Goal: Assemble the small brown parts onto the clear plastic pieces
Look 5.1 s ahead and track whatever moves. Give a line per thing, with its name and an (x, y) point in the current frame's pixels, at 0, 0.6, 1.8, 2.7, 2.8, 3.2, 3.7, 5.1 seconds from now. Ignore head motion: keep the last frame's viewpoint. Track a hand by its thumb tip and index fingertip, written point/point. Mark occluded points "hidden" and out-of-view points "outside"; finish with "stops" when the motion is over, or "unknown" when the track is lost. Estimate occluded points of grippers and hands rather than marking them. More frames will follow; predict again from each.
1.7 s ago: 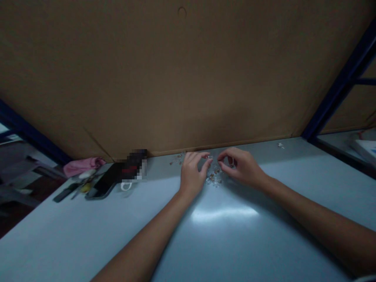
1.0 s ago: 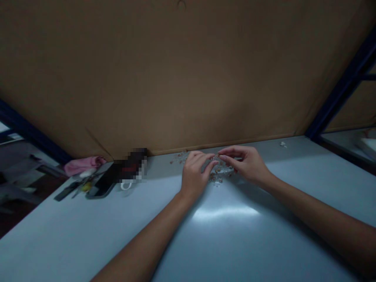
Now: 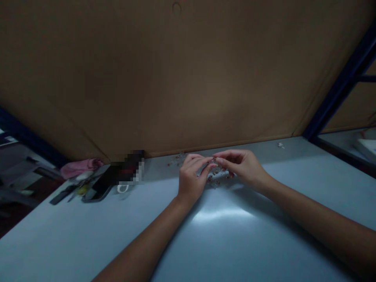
left hand: (216, 165)/(216, 161) (204, 161)/(205, 161) (207, 165)/(210, 162) (206, 162)/(212, 159) (207, 162)/(212, 157) (213, 164)/(213, 160) (217, 167)/(214, 163) (206, 157)/(204, 151)
right hand: (216, 161)/(213, 159) (221, 173)/(215, 175) (224, 169)/(214, 170) (221, 173)/(213, 174) (220, 173)/(214, 175) (220, 165)/(218, 166) (219, 164)/(217, 165) (220, 161)/(219, 158)

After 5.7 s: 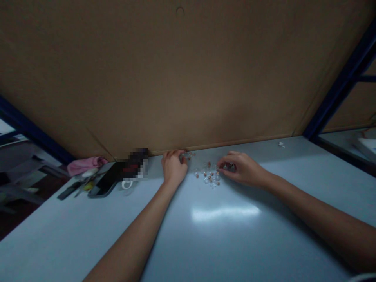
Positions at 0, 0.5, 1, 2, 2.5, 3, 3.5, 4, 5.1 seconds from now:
pile of small brown parts and clear plastic pieces: (211, 175) (211, 175) (211, 175) (211, 175) (210, 171) (212, 168) stops
small bunch of assembled clear and brown pieces: (188, 155) (188, 155) (190, 158) (195, 161) (200, 161) hidden hidden hidden hidden
left hand: (183, 158)/(187, 152) (188, 158)/(187, 153) (195, 161)/(188, 150) (183, 145)/(193, 148) (195, 150)/(199, 151) (199, 142)/(203, 146) (212, 147)/(217, 154) (213, 192)/(211, 157) (224, 190)/(214, 153)
right hand: (223, 170)/(218, 169) (228, 154)/(227, 158) (230, 152)/(229, 155) (222, 158)/(219, 162) (223, 157)/(221, 165) (222, 156)/(225, 166) (222, 155)/(220, 163) (213, 172)/(209, 159) (213, 173)/(209, 158)

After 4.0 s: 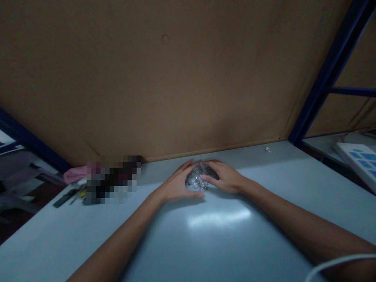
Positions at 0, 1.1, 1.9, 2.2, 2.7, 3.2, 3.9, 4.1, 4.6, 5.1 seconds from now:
left hand: (203, 197)/(202, 163) (213, 195)/(204, 159) (214, 194)/(206, 165) (214, 195)/(207, 164) (213, 195)/(208, 164) (213, 194)/(207, 164) (212, 195)/(203, 161) (190, 165)/(190, 159) (185, 167)/(187, 162) (186, 168)/(187, 162)
right hand: (203, 178)/(200, 165) (203, 179)/(200, 164) (203, 174)/(205, 165) (203, 178)/(205, 165) (201, 184)/(200, 168) (202, 184)/(200, 168) (203, 179)/(203, 163) (218, 156)/(216, 154) (223, 164)/(218, 157) (222, 164)/(218, 158)

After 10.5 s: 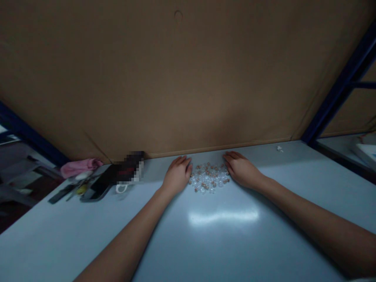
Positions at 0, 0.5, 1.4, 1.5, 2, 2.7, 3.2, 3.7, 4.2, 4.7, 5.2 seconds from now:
left hand: (191, 165)/(192, 159) (191, 165)/(192, 159) (191, 166)/(192, 159) (191, 166)/(192, 159) (186, 162)/(187, 160) (218, 181)/(216, 173) (215, 178)/(214, 172) (185, 157)/(186, 158) (194, 164)/(195, 163) stops
right hand: (227, 163)/(224, 159) (227, 163)/(224, 159) (227, 163)/(224, 158) (229, 161)/(224, 159) (232, 178)/(235, 179) (228, 178)/(228, 177) (223, 176)/(220, 174) (237, 157)/(239, 162) (233, 166)/(232, 165) (233, 166)/(230, 162) (231, 161)/(228, 161)

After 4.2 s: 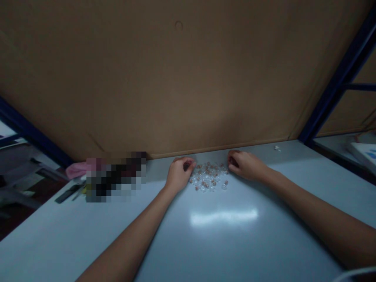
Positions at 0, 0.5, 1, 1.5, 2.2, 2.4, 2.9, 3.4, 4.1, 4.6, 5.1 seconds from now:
left hand: (194, 164)/(195, 163) (194, 165)/(195, 163) (194, 166)/(195, 162) (193, 164)/(194, 163) (192, 164)/(197, 161) (192, 164)/(197, 161) (191, 162)/(195, 159) (198, 161)/(201, 159) (207, 164)/(205, 161) (187, 159)/(188, 159) (189, 162)/(190, 161)
right hand: (232, 165)/(231, 164) (233, 165)/(229, 162) (230, 161)/(227, 161) (230, 162)/(227, 162) (230, 162)/(228, 163) (231, 162)/(228, 163) (225, 188)/(226, 182) (223, 180)/(227, 180) (221, 161)/(222, 162) (233, 156)/(229, 154) (234, 158)/(231, 159)

